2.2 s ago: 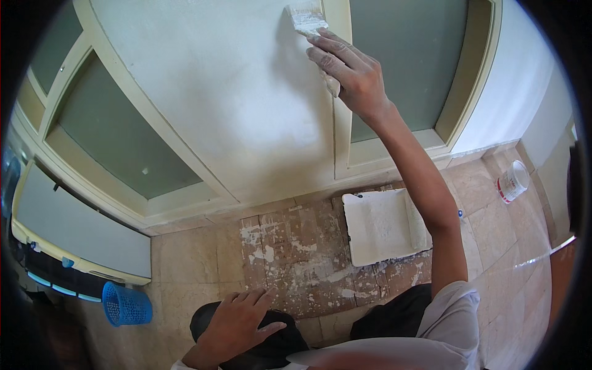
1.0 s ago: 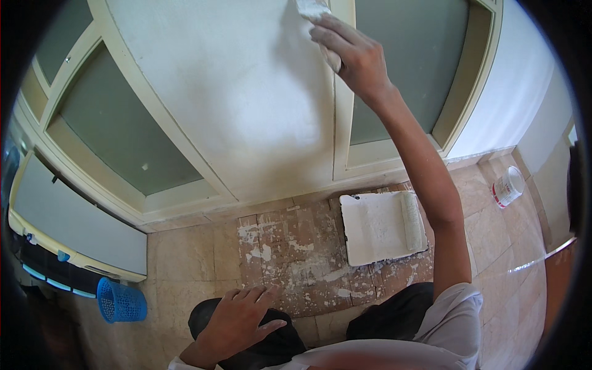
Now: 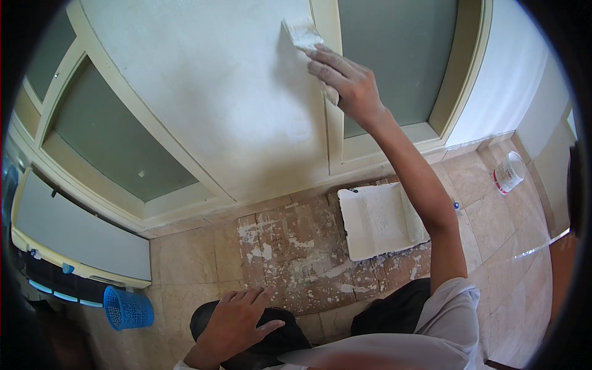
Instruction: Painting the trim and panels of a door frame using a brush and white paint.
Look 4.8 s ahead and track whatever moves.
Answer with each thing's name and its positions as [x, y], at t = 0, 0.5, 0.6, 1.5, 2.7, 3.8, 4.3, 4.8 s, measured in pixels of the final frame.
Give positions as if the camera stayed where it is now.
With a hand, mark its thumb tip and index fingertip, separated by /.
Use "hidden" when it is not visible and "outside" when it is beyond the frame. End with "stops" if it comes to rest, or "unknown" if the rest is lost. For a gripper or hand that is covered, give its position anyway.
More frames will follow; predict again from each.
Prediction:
white paint-covered paintbrush: [311, 47] [311, 67] [313, 74] [315, 91] [311, 63] [322, 81] [317, 91] [320, 122]
right hand: [318, 76]/[310, 67] [320, 96]/[310, 87] [320, 101]/[311, 93] [327, 118]/[315, 111] [317, 93]/[309, 84] [334, 101]/[318, 87] [329, 118]/[320, 110] [329, 140]/[317, 127]

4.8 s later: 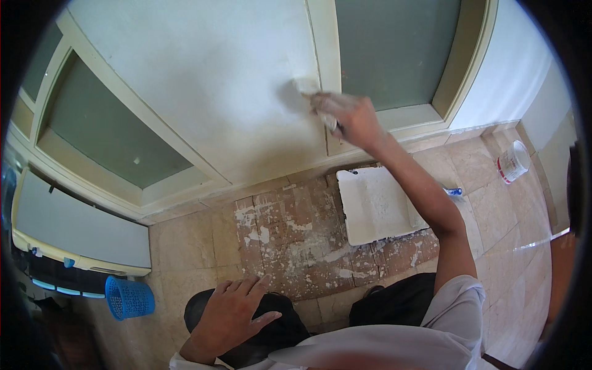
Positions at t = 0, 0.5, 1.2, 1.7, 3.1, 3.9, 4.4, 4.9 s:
white paint-covered paintbrush: [314, 99] [307, 38] [312, 32] [306, 64] [303, 46] [316, 121] [377, 187] [371, 192]
right hand: [324, 118]/[311, 105] [320, 67]/[308, 57] [318, 39]/[305, 29] [324, 88]/[305, 78] [325, 73]/[304, 61] [336, 134]/[317, 130] [376, 183]/[379, 183] [369, 190]/[374, 190]

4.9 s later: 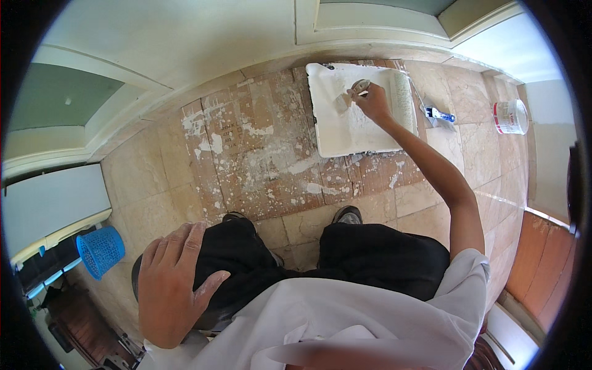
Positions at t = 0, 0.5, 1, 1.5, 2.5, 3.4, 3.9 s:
white paint-covered paintbrush: [351, 94] [354, 112] [359, 104] [352, 69] outside outside outside
right hand: [349, 91]/[355, 93] [356, 118]/[353, 113] [371, 89]/[369, 91] [375, 59]/[367, 60] [303, 8]/outside [295, 13]/[280, 2] [282, 7]/outside

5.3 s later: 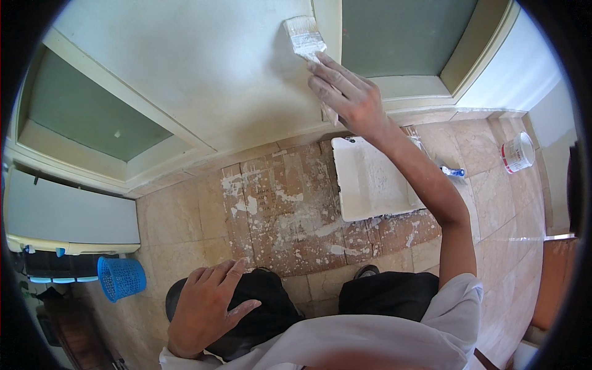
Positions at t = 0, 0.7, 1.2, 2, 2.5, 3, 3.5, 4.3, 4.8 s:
white paint-covered paintbrush: [314, 56] [313, 61] [309, 86] [315, 111] [316, 72] [313, 101] [322, 120] [316, 129] [310, 63]
right hand: [325, 95]/[311, 84] [322, 95]/[310, 82] [319, 114]/[308, 104] [322, 137]/[314, 129] [326, 107]/[314, 100] [323, 131]/[313, 122] [327, 143]/[319, 133] [323, 145]/[315, 138] [325, 98]/[308, 88]

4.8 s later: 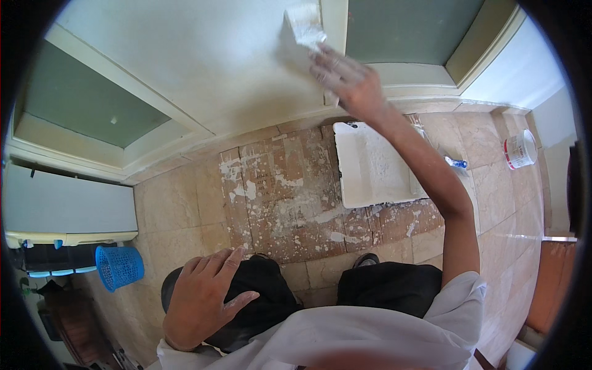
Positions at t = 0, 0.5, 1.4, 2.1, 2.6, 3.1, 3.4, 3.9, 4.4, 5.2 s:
white paint-covered paintbrush: [314, 44] [319, 52] [311, 41] [340, 116] [372, 144] [371, 144] [368, 157] [376, 152] [375, 149] [381, 145]
right hand: [329, 80]/[313, 70] [329, 79]/[312, 63] [322, 77]/[308, 63] [338, 117]/[340, 113] [369, 140]/[373, 140] [368, 142]/[372, 141] [372, 156]/[365, 153] [374, 149]/[375, 148] [376, 145]/[378, 145] [386, 139]/[386, 139]

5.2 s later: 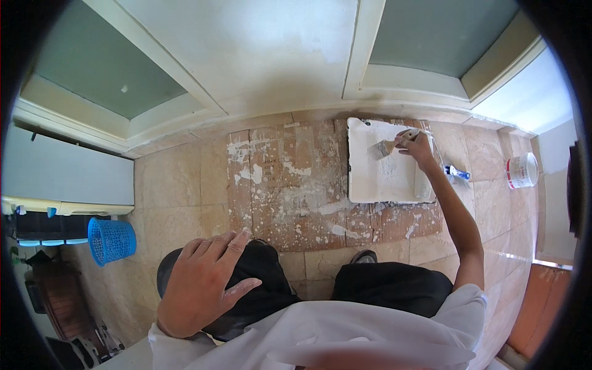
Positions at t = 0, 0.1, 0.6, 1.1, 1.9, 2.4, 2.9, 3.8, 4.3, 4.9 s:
white paint-covered paintbrush: [393, 143] [401, 146] [404, 130] [317, 69] [313, 77] [287, 36] [295, 84] [285, 49] [308, 87] [320, 75]
left hand: [256, 281]/[243, 234] [257, 284]/[243, 235] [256, 286]/[236, 237] [253, 290]/[235, 242] [253, 283]/[237, 234] [254, 280]/[241, 231] [259, 285]/[242, 236] [254, 281]/[241, 231] [253, 279]/[240, 230] [281, 240]/[281, 199]
right hand: [400, 138]/[399, 139] [408, 138]/[405, 138] [421, 133]/[416, 131] [338, 101]/[326, 88] [321, 106]/[308, 98] [309, 78]/[291, 67] [304, 105]/[293, 98] [301, 88]/[284, 75] [327, 110]/[315, 98] [339, 68]/[338, 70]

